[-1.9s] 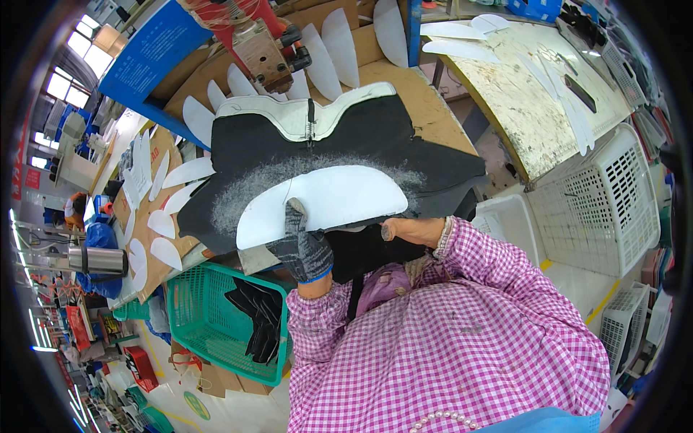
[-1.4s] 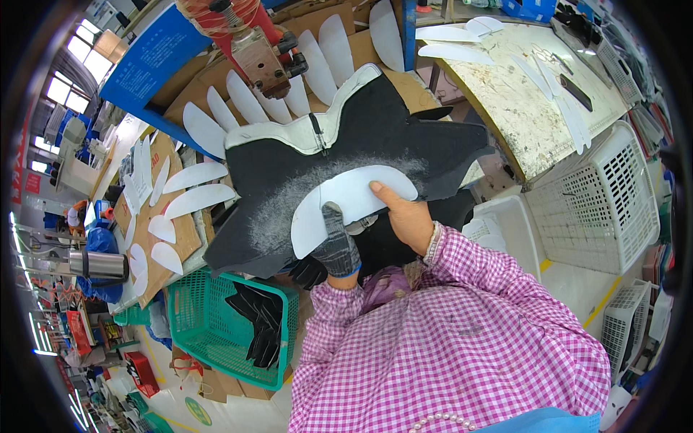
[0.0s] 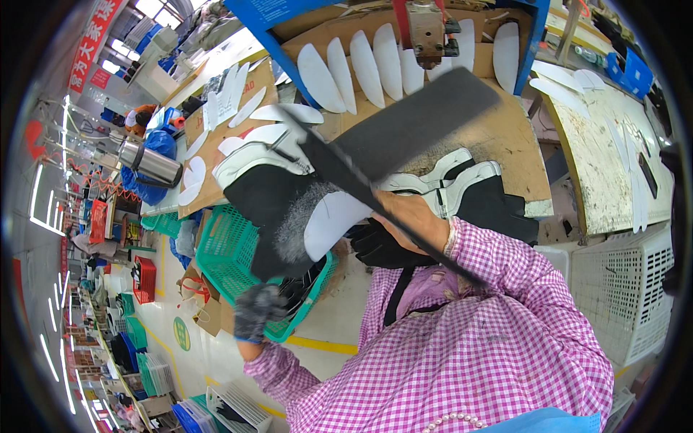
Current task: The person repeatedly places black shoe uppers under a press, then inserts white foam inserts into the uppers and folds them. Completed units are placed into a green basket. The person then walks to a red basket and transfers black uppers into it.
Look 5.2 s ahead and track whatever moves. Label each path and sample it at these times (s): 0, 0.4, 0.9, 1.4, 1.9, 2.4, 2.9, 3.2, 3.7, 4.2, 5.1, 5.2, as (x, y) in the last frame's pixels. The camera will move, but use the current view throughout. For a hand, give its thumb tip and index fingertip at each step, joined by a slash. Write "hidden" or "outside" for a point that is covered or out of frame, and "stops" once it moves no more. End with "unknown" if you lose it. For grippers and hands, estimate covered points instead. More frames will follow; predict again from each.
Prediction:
black shoe upper with white collar: (330, 184) (284, 280) (279, 257) (287, 250) (272, 289) (173, 271) (281, 258) (277, 240) stops
black shoe upper with white collar: (460, 216) (460, 216) (460, 216) (460, 216) (460, 216) (460, 216) (460, 216) (418, 224) (438, 223) (415, 193) (373, 102) (378, 102)
left hand: (269, 290)/(276, 293) (202, 259)/(223, 241) (253, 271)/(245, 242) (273, 304)/(247, 261) (283, 334)/(259, 291) (211, 317)/(205, 313) (285, 284)/(282, 280) (259, 270)/(254, 263) (338, 260)/(340, 238) (332, 221)/(347, 206) (280, 161)/(289, 150) (280, 164)/(289, 151)
right hand: (377, 224)/(360, 196) (347, 245)/(318, 251) (358, 235)/(328, 239) (354, 281)/(293, 209) (328, 272)/(295, 256) (320, 281)/(287, 262) (405, 239)/(389, 220) (427, 217)/(418, 187) (464, 204)/(460, 169) (445, 128)/(437, 102) (484, 95)/(477, 87) (488, 98)/(481, 89)

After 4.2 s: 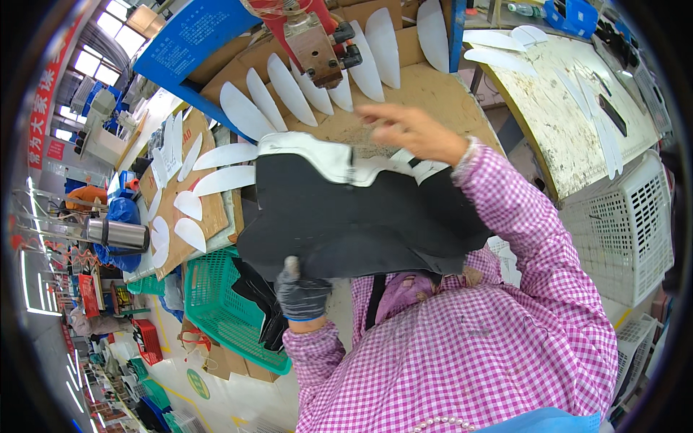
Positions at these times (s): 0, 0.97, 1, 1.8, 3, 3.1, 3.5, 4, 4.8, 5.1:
black shoe upper with white collar: (352, 222) (294, 147) (299, 146) (335, 110) (310, 112) (339, 106) (373, 100) (382, 96) (377, 168) (381, 207)
left hand: (287, 262)/(299, 241) (225, 214)/(232, 198) (224, 218)/(232, 200) (228, 157)/(244, 145) (210, 178)/(222, 166) (241, 150)/(254, 140) (259, 140)/(275, 133) (281, 126)/(295, 120) (289, 211)/(273, 195) (315, 244)/(312, 238)
right hand: (372, 140)/(361, 112) (410, 88)/(402, 81) (416, 90)/(408, 82) (451, 82)/(447, 71) (431, 76)/(426, 65) (467, 74)/(463, 63) (484, 87)/(479, 77) (493, 82)/(490, 72) (495, 160)/(491, 146) (458, 113)/(455, 110)

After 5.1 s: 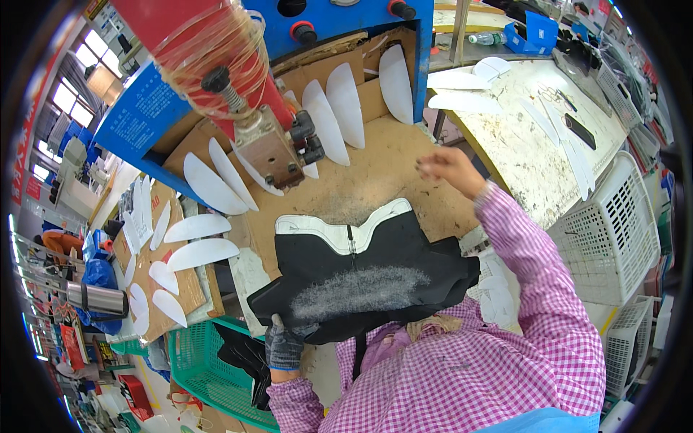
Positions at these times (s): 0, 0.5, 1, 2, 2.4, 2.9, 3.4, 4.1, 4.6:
black shoe upper with white collar: (355, 279) (358, 278) (358, 278) (358, 278) (358, 278) (348, 271) (334, 250) (326, 245) (329, 255)
white foam insert: (345, 105) (351, 99) (492, 368) (310, 377) (378, 333) (392, 320) (295, 343) (272, 330) (288, 330)
left hand: (294, 315)/(290, 308) (227, 339)/(233, 325) (371, 228)/(343, 201) (337, 324)/(328, 266) (351, 328)/(362, 314) (359, 299)/(334, 281) (363, 280)/(328, 267) (368, 279)/(331, 267) (355, 298)/(338, 271)
right hand: (425, 169)/(422, 165) (364, 127)/(367, 126) (455, 240)/(456, 235) (405, 316)/(351, 261) (456, 231)/(436, 208) (451, 242)/(432, 222) (402, 259)/(390, 256) (370, 274)/(365, 268) (370, 268)/(341, 267)

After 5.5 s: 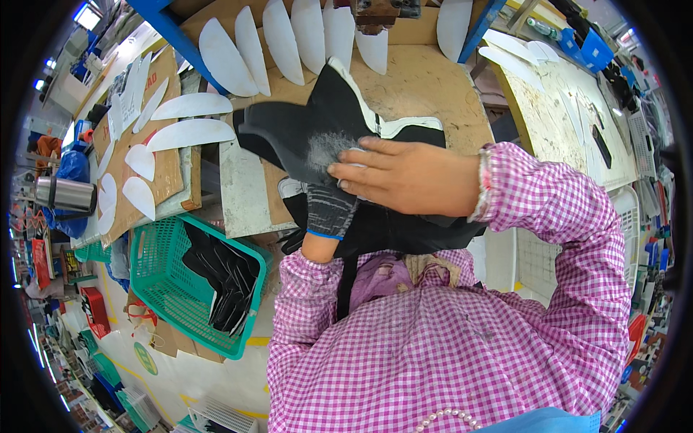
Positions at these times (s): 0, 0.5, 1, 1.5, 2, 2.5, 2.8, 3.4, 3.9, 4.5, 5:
black shoe upper with white collar: (346, 141) (282, 142) (345, 158) (344, 186) (352, 180) (396, 172) (365, 177) (255, 200) (272, 184) (245, 197) (237, 214)
white foam insert: (321, 170) (297, 166) (345, 194) (358, 205) (378, 198) (369, 197) (363, 196) (285, 203) (297, 194) (283, 196) (274, 208)
left hand: (356, 172)/(349, 152) (261, 171)/(255, 161) (305, 208)/(300, 191) (321, 216)/(314, 205) (347, 218)/(339, 191) (400, 203)/(393, 189) (337, 197)/(328, 184) (231, 245)/(222, 235) (294, 272)/(282, 256) (255, 239)/(248, 230) (264, 243)/(240, 228)
right hand: (388, 184)/(350, 169) (481, 164)/(474, 109) (443, 172)/(441, 142) (438, 177)/(431, 154) (359, 241)/(348, 206) (391, 254)/(380, 244) (391, 245)/(386, 225) (319, 210)/(299, 181) (320, 177)/(315, 167) (291, 213)/(290, 195) (287, 228)/(296, 217)

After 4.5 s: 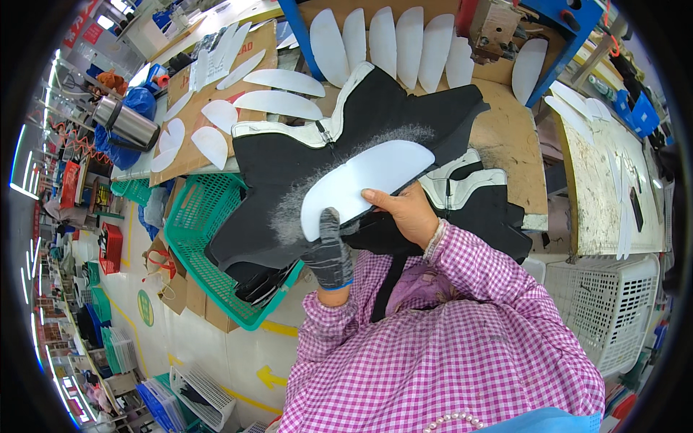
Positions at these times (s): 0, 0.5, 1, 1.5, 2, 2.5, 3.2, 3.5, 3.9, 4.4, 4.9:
black shoe upper with white collar: (341, 162) (327, 176) (289, 205) (228, 316) (194, 227) (261, 236) stops
white foam insert: (363, 179) (352, 187) (326, 209) hidden hidden hidden hidden hidden hidden hidden hidden
black shoe upper with white collar: (455, 214) (455, 214) (455, 214) (455, 214) (455, 214) (439, 219) (429, 203) (409, 208) (387, 140) (368, 108) (472, 126)
left hand: (327, 209)/(319, 201) (333, 215)/(312, 197) (272, 281)/(258, 264) (210, 334)/(211, 307) (222, 259)/(219, 249) (230, 247)/(229, 234) (380, 264)/(383, 231) (352, 206)/(357, 187) (328, 153)/(335, 141) (284, 130)/(285, 123) (369, 105)/(380, 104)
right hand: (369, 194)/(368, 181) (360, 207)/(367, 201) (349, 193)/(346, 189) (287, 282)/(249, 304) (382, 264)/(354, 254) (429, 206)/(429, 165) (471, 179)/(465, 120) (463, 146)/(456, 112) (540, 159)/(502, 154) (493, 96)/(483, 96) (575, 155)/(567, 146)

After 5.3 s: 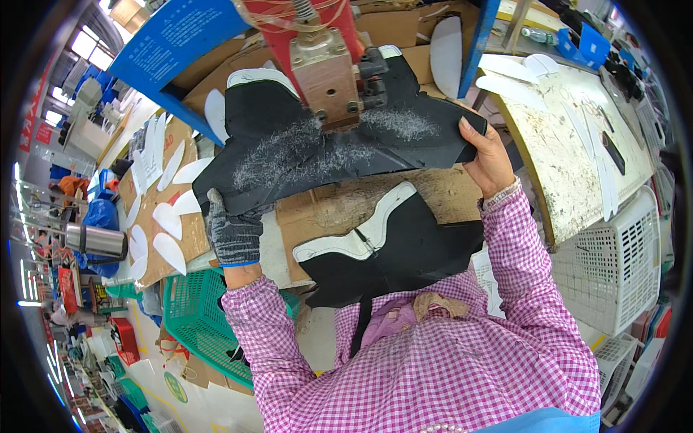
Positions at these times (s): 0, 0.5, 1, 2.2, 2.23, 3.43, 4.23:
black shoe upper with white collar: (336, 146) (341, 170) (284, 164) (415, 135) (415, 132) (374, 247) (374, 247)
white foam insert: (512, 91) (512, 91) (512, 91) (512, 91) (512, 91) (508, 91) (526, 140)
left hand: (214, 186)/(235, 168) (230, 208)/(245, 189) (179, 220)/(195, 201) (279, 175)/(297, 154) (286, 166)/(304, 146) (241, 278)/(255, 270) (270, 254)/(277, 233)
right hand: (471, 123)/(459, 108) (483, 144)/(471, 131) (434, 109)/(419, 104) (540, 138)/(528, 124) (545, 139)/(534, 124) (529, 103)/(538, 92) (535, 184)/(540, 178)

